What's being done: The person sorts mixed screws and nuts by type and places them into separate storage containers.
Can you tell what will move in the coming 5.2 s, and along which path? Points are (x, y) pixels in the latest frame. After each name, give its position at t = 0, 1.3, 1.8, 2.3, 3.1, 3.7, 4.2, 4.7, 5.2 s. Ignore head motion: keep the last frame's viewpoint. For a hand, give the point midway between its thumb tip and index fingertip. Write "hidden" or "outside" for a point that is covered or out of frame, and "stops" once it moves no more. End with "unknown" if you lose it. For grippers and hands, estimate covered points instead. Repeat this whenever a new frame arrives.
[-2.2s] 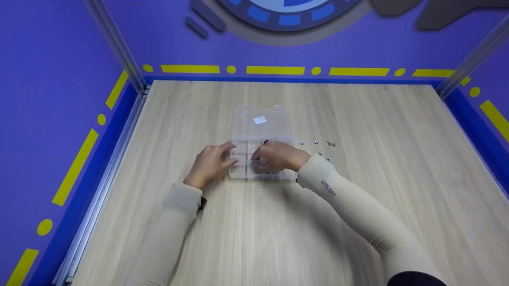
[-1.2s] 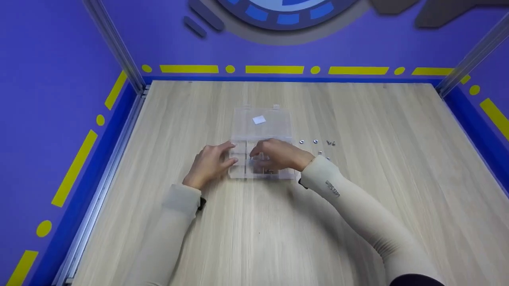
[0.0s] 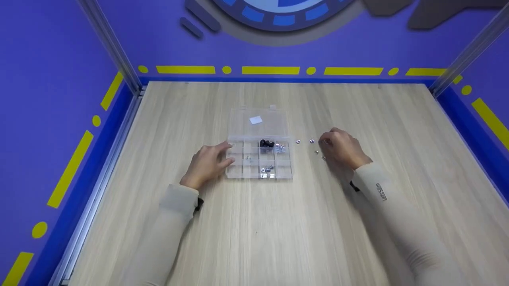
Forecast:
small silver screw: (323, 142) (311, 141) (275, 145) (255, 156) (252, 159) stops
right hand: (325, 145) (314, 144) (277, 147) (261, 157) (260, 164) (259, 158) (298, 140) (332, 145) (331, 147)

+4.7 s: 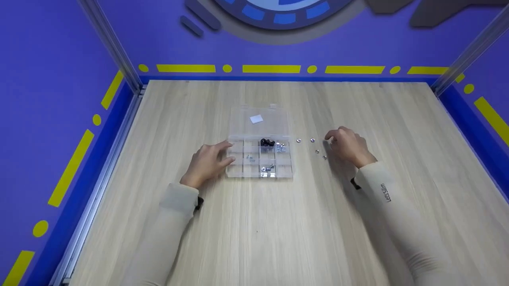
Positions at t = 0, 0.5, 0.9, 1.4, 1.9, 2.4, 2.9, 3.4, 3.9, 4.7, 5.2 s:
small silver screw: (329, 143) (329, 142) (330, 142) (328, 140) (309, 132) (278, 139) (261, 147) (253, 157) stops
right hand: (333, 144) (332, 146) (332, 146) (331, 143) (308, 133) (274, 134) (262, 149) (260, 159) (262, 164) stops

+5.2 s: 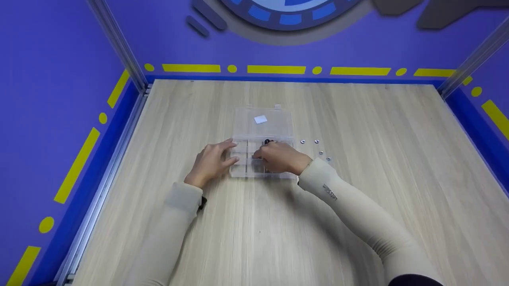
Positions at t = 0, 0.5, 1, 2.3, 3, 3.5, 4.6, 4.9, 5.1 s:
silver hex nut: (317, 141) (317, 141) hidden (316, 142) (316, 143) (303, 142) (285, 153) stops
right hand: (264, 165) (267, 154) (297, 136) (319, 146) (320, 147) (306, 144) (291, 159) stops

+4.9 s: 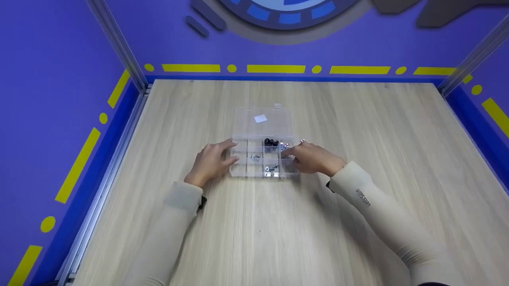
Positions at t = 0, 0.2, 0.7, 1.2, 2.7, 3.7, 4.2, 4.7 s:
silver hex nut: hidden hidden hidden hidden hidden (320, 151) (316, 145) (298, 144)
right hand: (291, 161) (291, 162) (290, 163) (293, 164) (313, 147) (324, 154) (317, 149) (301, 149)

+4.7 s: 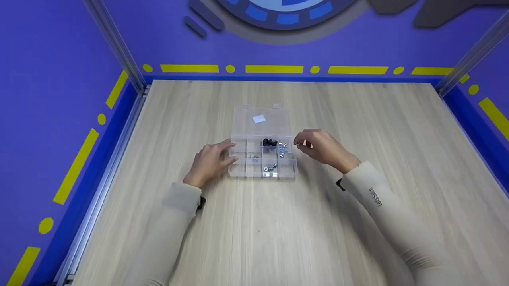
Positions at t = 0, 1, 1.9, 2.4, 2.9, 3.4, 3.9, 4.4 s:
silver hex nut: (297, 144) (284, 153) (286, 157) stops
right hand: (300, 149) (292, 157) (293, 161) (294, 160) (295, 160) (299, 149) (318, 155) (323, 158)

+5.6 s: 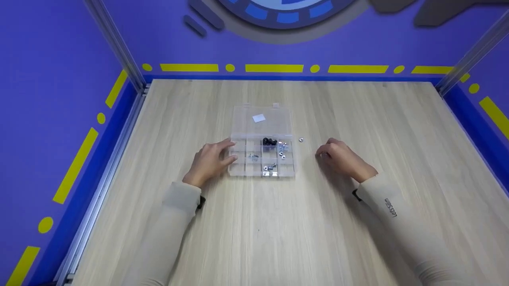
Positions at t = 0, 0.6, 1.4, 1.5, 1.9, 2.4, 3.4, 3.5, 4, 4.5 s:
silver hex nut: (321, 155) (309, 144) (287, 146) (284, 148) (284, 154) stops
right hand: (323, 158) (312, 148) (289, 151) (289, 154) (290, 158) (287, 163) (288, 164) (289, 164) (287, 151) (301, 142)

